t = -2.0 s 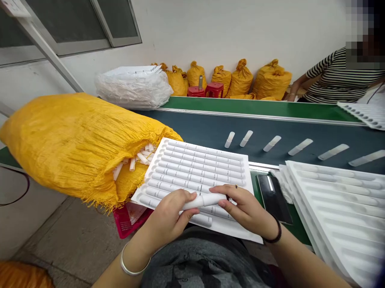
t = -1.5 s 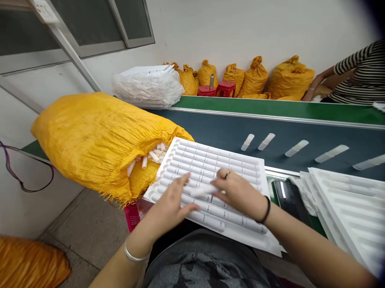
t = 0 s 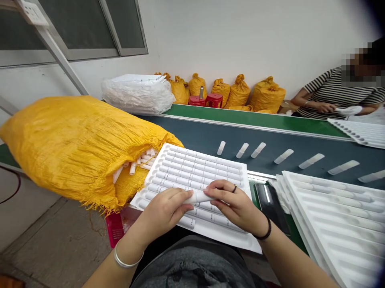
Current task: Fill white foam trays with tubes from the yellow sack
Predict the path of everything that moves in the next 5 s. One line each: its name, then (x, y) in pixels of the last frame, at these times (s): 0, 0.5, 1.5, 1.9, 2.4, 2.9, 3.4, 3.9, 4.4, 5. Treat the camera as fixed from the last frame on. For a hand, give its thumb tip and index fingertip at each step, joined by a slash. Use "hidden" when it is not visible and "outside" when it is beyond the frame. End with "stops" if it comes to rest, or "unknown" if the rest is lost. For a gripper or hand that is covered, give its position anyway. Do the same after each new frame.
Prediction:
white plastic tube: (194, 196) (193, 197) (205, 141) (216, 143) stops
white plastic tube: hidden hidden hidden (131, 173) (123, 177) (172, 202) (184, 195) (184, 194) (191, 165) (206, 142)
left hand: (189, 205)/(191, 194) (190, 204)/(193, 199) (127, 173)/(133, 169) (128, 177)/(135, 173) (129, 182)/(133, 177) (175, 211)/(181, 192) (182, 207)/(186, 191) (185, 206)/(185, 181) (156, 189)/(150, 172) (118, 155)/(113, 153)
right hand: (215, 200)/(204, 191) (210, 198)/(204, 190) (204, 146)/(206, 145) (196, 181)/(199, 186) (193, 222)/(188, 217) (205, 206)/(192, 199) (209, 200)/(203, 189) (204, 201)/(198, 189) (193, 171)/(192, 168) (209, 146)/(213, 147)

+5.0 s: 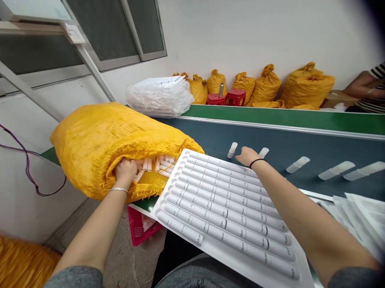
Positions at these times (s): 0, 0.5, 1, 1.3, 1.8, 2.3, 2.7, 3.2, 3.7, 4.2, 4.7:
white plastic tube: hidden hidden hidden (150, 206) (213, 239) (219, 244) (224, 238) (237, 175) (275, 157) (269, 152) (277, 155)
right hand: (235, 153)/(240, 154) (264, 212)/(261, 198) (195, 243)/(189, 236) (204, 241)/(199, 237) (240, 246)/(232, 236) (241, 240)/(234, 224) (239, 227)/(232, 224) (230, 188)/(228, 181) (245, 161)/(248, 159) (267, 152)/(271, 150) (270, 159)/(273, 158)

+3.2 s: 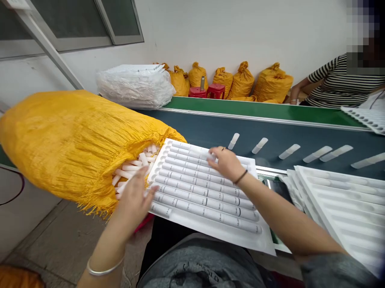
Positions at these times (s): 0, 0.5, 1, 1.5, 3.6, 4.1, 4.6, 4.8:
white plastic tube: (212, 155) (244, 141) (240, 138) (246, 140) (296, 148) stops
white plastic tube: hidden (142, 176) (140, 172) hidden hidden hidden hidden (208, 199)
white printed tube cap: hidden hidden hidden (247, 227) (226, 220) (345, 180) hidden hidden
left hand: (167, 194)/(159, 170) (142, 179)/(138, 177) (142, 174)/(136, 170) unknown
right hand: (208, 169)/(207, 164) (221, 147)/(224, 145) (239, 138)/(242, 137) (241, 144)/(244, 143) (264, 232)/(259, 222) (368, 195)/(354, 189) (248, 217)/(239, 209) (255, 215)/(249, 211)

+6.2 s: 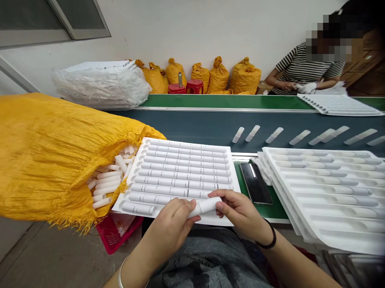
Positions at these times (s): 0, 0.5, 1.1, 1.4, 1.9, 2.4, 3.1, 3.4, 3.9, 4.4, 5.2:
white plastic tube: (199, 207) (171, 207) (225, 137) (233, 136) stops
white plastic tube: hidden hidden (100, 204) (101, 194) (154, 200) (154, 213) (155, 204) (212, 136) (218, 137) stops
white plastic tube: hidden hidden hidden hidden hidden hidden hidden hidden hidden (154, 196) (176, 200)
left hand: (194, 217)/(198, 204) (191, 223)/(189, 193) (97, 207)/(102, 202) (107, 196)/(104, 191) (161, 197)/(155, 186) (175, 210)/(174, 203) (176, 219)/(177, 208) (117, 192)/(115, 184) (101, 191)/(95, 188) (160, 200)/(158, 189) (170, 211)/(174, 195)
right hand: (217, 203)/(209, 196) (207, 211)/(196, 201) (222, 135)/(229, 140) (214, 182)/(219, 188) (213, 206)/(209, 199) (205, 200)/(196, 190) (191, 212)/(183, 201) (213, 142)/(214, 138) (221, 156)/(221, 159) (210, 197)/(205, 188) (202, 196)/(194, 188)

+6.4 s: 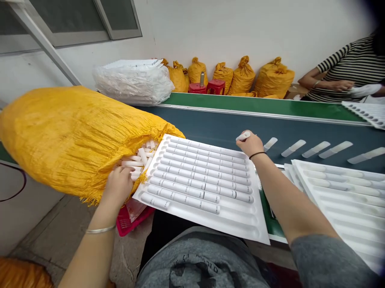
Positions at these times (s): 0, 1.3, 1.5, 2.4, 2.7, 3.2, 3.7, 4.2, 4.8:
white plastic tube: (244, 137) (255, 160) stops
white plastic tube: hidden (191, 203) (194, 203) (226, 140) (226, 148) stops
white plastic tube: hidden hidden hidden hidden (130, 171) (125, 188) hidden (117, 232) (122, 227)
left hand: (133, 174)/(137, 171) (185, 210)/(190, 188) (186, 209)/(191, 195) (131, 175)/(134, 172) (129, 173)/(131, 169) (151, 181)/(150, 172) (165, 201)/(169, 186) (178, 204)/(180, 192) (179, 209)/(180, 190)
right hand: (238, 143)/(240, 140) (218, 205)/(208, 194) (215, 200)/(208, 191) (229, 143)/(229, 139) (234, 145)/(239, 144) (157, 209)/(159, 209) (201, 192)/(192, 183) (202, 193)/(191, 185) (198, 203)/(186, 192)

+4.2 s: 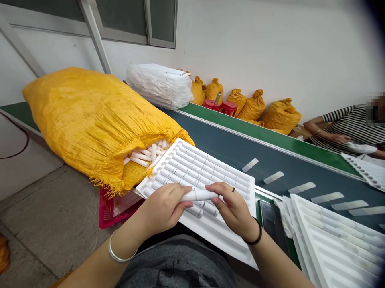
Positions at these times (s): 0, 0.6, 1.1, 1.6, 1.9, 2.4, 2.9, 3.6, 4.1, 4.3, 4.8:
white plastic tube: (196, 195) (189, 196) (228, 156) (248, 157) stops
white plastic tube: hidden hidden hidden (151, 159) (129, 168) (169, 182) (182, 193) (187, 180) (219, 151) (223, 152) (223, 152)
white plastic tube: hidden hidden hidden hidden hidden hidden hidden hidden (145, 156) (158, 164) (193, 191)
left hand: (189, 203)/(192, 192) (188, 208)/(194, 190) (141, 162)/(145, 161) (153, 166)/(150, 158) (128, 167)/(118, 158) (167, 186)/(161, 184) (177, 201)/(177, 198) (170, 193)/(171, 169) (144, 158)/(147, 154) (157, 166)/(159, 159) (183, 200)/(194, 184)
right hand: (213, 198)/(205, 188) (206, 207)/(198, 194) (225, 159)/(228, 159) (158, 193)/(157, 194) (160, 192)/(160, 186) (201, 186)/(196, 175) (205, 196)/(195, 187) (198, 182)/(196, 178) (220, 154)/(226, 153) (202, 193)/(203, 196) (213, 199)/(207, 188)

